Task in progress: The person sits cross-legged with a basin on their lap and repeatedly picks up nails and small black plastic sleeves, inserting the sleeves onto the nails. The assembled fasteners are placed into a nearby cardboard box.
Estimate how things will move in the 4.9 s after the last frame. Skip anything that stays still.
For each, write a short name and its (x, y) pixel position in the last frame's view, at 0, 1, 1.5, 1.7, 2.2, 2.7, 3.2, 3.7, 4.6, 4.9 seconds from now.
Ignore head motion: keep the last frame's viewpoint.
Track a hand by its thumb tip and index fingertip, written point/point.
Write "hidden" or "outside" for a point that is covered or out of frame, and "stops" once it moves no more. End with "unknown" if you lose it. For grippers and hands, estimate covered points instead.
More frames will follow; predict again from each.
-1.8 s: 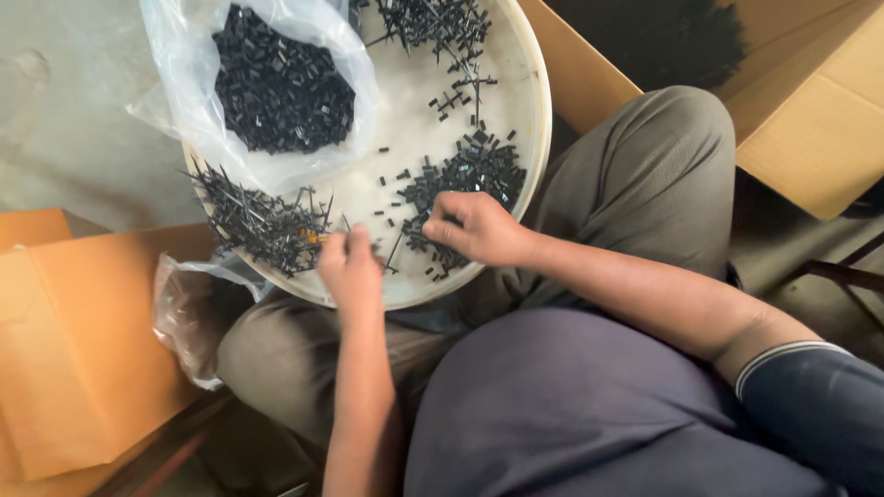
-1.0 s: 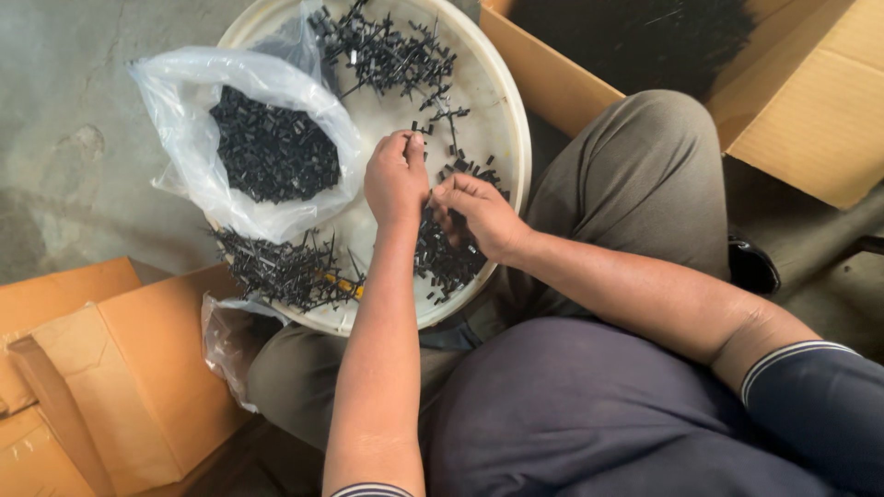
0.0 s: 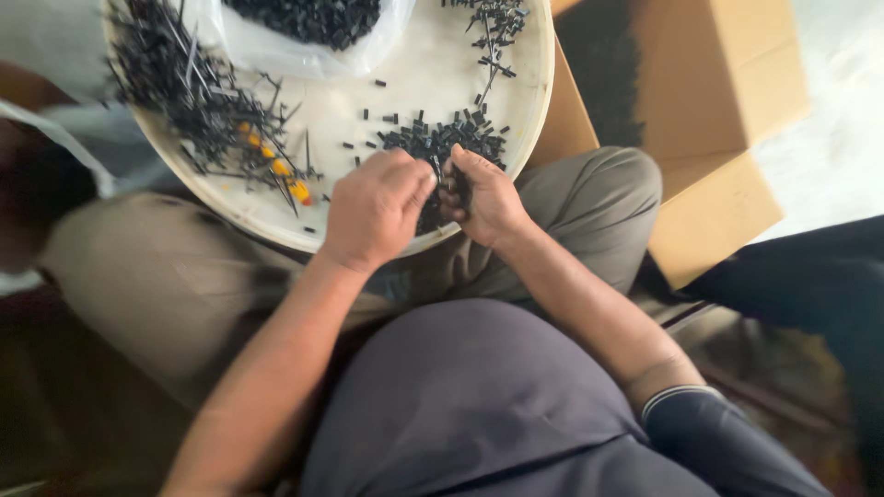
black plastic spike with sleeves: (438, 173) (436, 158) (445, 164) (443, 164) (442, 162) (445, 157) (464, 184) (437, 174) hidden hidden
left hand: (432, 180)/(423, 177) (434, 156)/(417, 172) (447, 171)/(435, 172) (441, 175)/(433, 171) (432, 160)/(413, 174) (431, 164)/(412, 176) (450, 191)/(438, 191) (436, 176)/(422, 181) (271, 122)/(227, 71) (394, 164)/(378, 134)
right hand: (461, 149)/(457, 168) (433, 171)/(447, 185) (446, 167)/(445, 190) (446, 162)/(445, 187) (438, 166)/(443, 177) (458, 160)/(440, 161) (455, 141)/(455, 166) (427, 179)/(431, 198) (456, 180)/(451, 163) (503, 81)/(516, 60)

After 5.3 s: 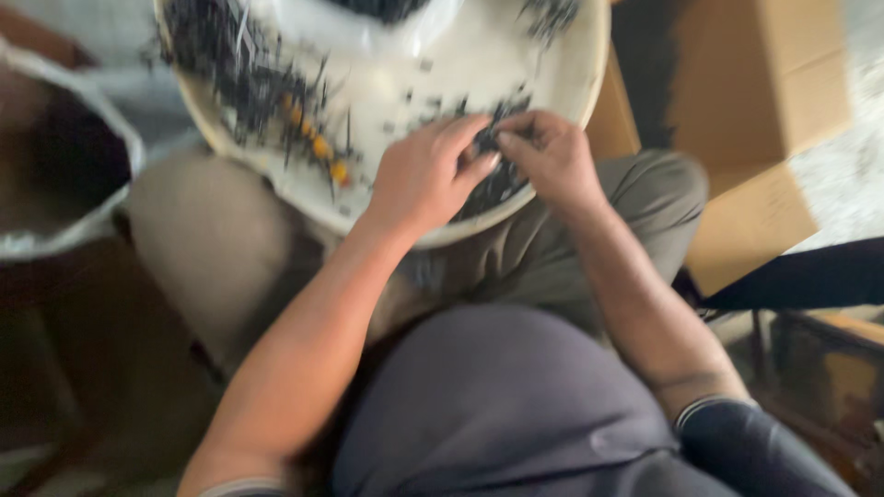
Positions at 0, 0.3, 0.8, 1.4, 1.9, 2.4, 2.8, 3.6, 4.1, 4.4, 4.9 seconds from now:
black plastic spike with sleeves: (489, 137) (492, 141) (487, 153) (453, 142) (489, 162) (473, 145) (480, 152) (484, 153) (421, 145) (418, 138) (494, 150)
left hand: (491, 156)/(482, 125) (493, 138)/(485, 138) (500, 157)/(486, 157) (467, 139)/(450, 156) (507, 163)/(490, 164) (498, 143)/(482, 142) (489, 155)/(482, 157) (497, 169)/(491, 162) (410, 151)/(402, 169) (447, 149)/(434, 159) (493, 166)/(487, 157)
right hand: (507, 140)/(507, 131) (503, 148)/(502, 145) (531, 111)/(519, 138) (480, 169)/(502, 173) (496, 164)/(500, 180) (521, 141)/(518, 145) (527, 125)/(499, 137) (506, 142)/(501, 161) (463, 177)/(467, 176) (482, 144)/(471, 162) (502, 168)/(495, 187)

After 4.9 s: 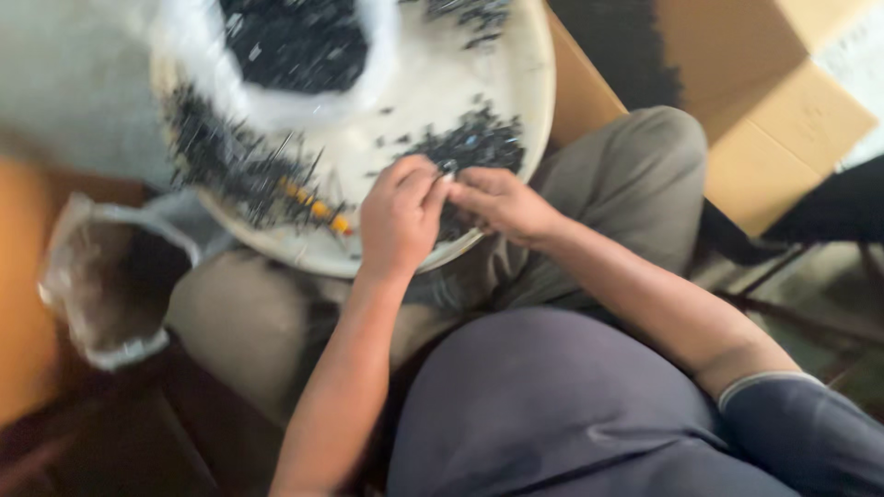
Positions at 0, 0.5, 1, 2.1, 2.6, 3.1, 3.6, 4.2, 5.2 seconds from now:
black plastic spike with sleeves: hidden hidden hidden (507, 43) (500, 112) (460, 173) (445, 173) (471, 171) (417, 166)
left hand: (440, 191)/(432, 185) (437, 193)/(427, 201) (422, 166)/(418, 180) (415, 183)/(383, 158) (453, 184)/(436, 145) (452, 191)/(458, 172) (457, 178)/(454, 178) (463, 188)/(456, 186) (432, 162)/(426, 188)
right hand: (454, 189)/(457, 206) (453, 204)/(449, 209) (450, 184)/(468, 185) (501, 89)/(501, 69) (501, 128)/(508, 109) (477, 190)/(474, 171) (491, 155)/(487, 144) (483, 151)/(493, 165) (493, 150)/(491, 158)

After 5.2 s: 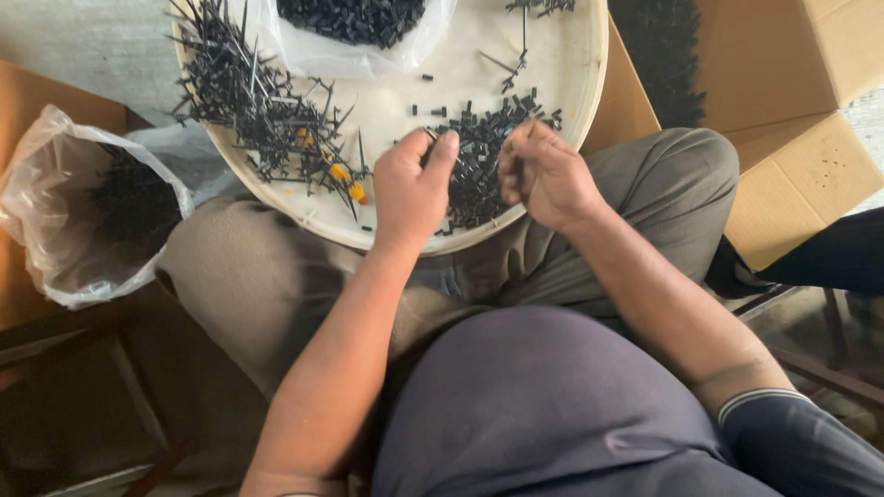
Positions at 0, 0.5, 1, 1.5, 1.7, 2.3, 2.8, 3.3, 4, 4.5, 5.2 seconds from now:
black plastic spike with sleeves: (435, 135) (484, 152) (479, 152) (353, 126) hidden hidden hidden hidden hidden hidden hidden
black plastic spike with sleeves: (503, 68) (503, 68) (503, 68) (503, 68) (503, 68) (484, 113) (477, 136) (480, 143) (436, 136) (484, 154) (474, 145)
left hand: (453, 133)/(440, 161) (484, 155)/(468, 167) (475, 154)/(454, 172) (364, 130)/(356, 147) (345, 135)/(315, 114) (476, 132)/(458, 122) (470, 143)/(465, 145) (481, 146)/(469, 147) (452, 139)/(441, 169) (482, 150)/(470, 163) (473, 143)/(454, 160)
right hand: (515, 134)/(511, 142) (494, 138)/(496, 157) (483, 159)/(481, 175) (524, 116)/(522, 120) (557, 50)/(545, 55) (494, 103)/(512, 114) (495, 139)/(495, 129) (521, 102)/(516, 120) (467, 170)/(484, 170) (481, 158)/(498, 169) (477, 156)/(478, 161)

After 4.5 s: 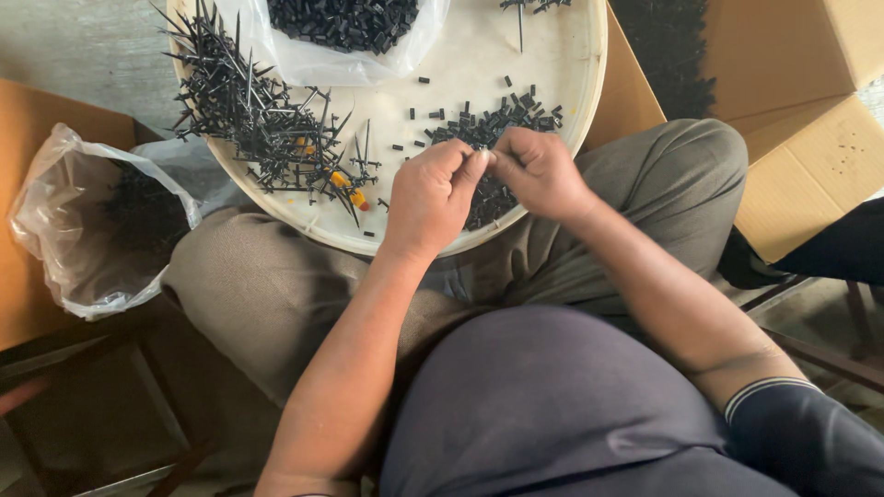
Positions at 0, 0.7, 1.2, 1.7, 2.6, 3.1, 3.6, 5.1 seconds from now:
black plastic spike with sleeves: (486, 155) (475, 147) (487, 156) (469, 161) (450, 130) (458, 189) hidden hidden
left hand: (484, 151)/(473, 164) (475, 144)/(458, 161) (484, 159)/(471, 162) (468, 153)/(472, 160) (452, 140)/(443, 142) (446, 190)/(434, 188) (314, 132)/(302, 118) (200, 410)/(184, 395)
right hand: (486, 157)/(503, 167) (481, 156)/(482, 160) (492, 133)/(492, 146) (510, 114)/(511, 136) (505, 124)/(499, 132) (445, 207)/(442, 214) (526, 117)/(513, 119) (651, 229)/(657, 199)

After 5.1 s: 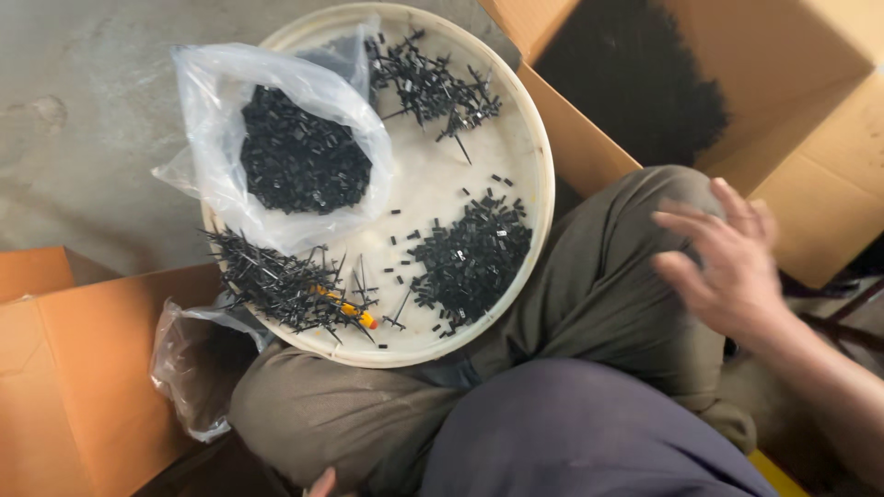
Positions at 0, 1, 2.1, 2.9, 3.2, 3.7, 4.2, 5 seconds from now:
black plastic spike with sleeves: hidden hidden (499, 155) (507, 160) (474, 208) (462, 261) (447, 276) (459, 259)
left hand: (313, 463)/(307, 451) (353, 303)/(294, 281) (433, 251)/(422, 236) (463, 264)/(448, 245) (468, 261)/(446, 239) (458, 267)/(453, 265) (459, 267)/(451, 265) (452, 264)/(441, 261)
right hand: (660, 256)/(668, 221) (503, 124)/(499, 96) (511, 139)/(509, 122) (517, 156)/(517, 139) (493, 219)/(491, 199) (475, 252)/(482, 249) (467, 249)/(482, 243) (472, 254)/(467, 257)

